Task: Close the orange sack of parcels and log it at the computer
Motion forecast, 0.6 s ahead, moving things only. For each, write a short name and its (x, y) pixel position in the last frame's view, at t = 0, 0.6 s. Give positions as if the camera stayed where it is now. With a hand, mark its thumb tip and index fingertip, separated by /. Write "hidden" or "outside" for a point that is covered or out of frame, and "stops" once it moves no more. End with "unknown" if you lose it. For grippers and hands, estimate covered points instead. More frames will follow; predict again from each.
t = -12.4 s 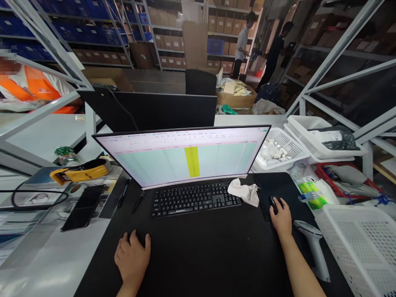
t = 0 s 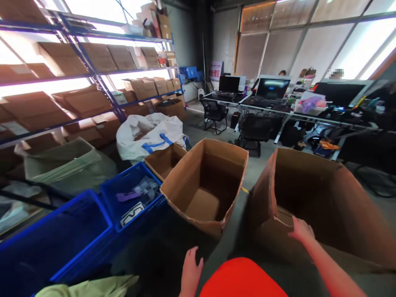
left hand: (198, 260)/(201, 249) (211, 224)/(211, 226)
right hand: (291, 233)/(290, 218) (273, 236)/(276, 238)

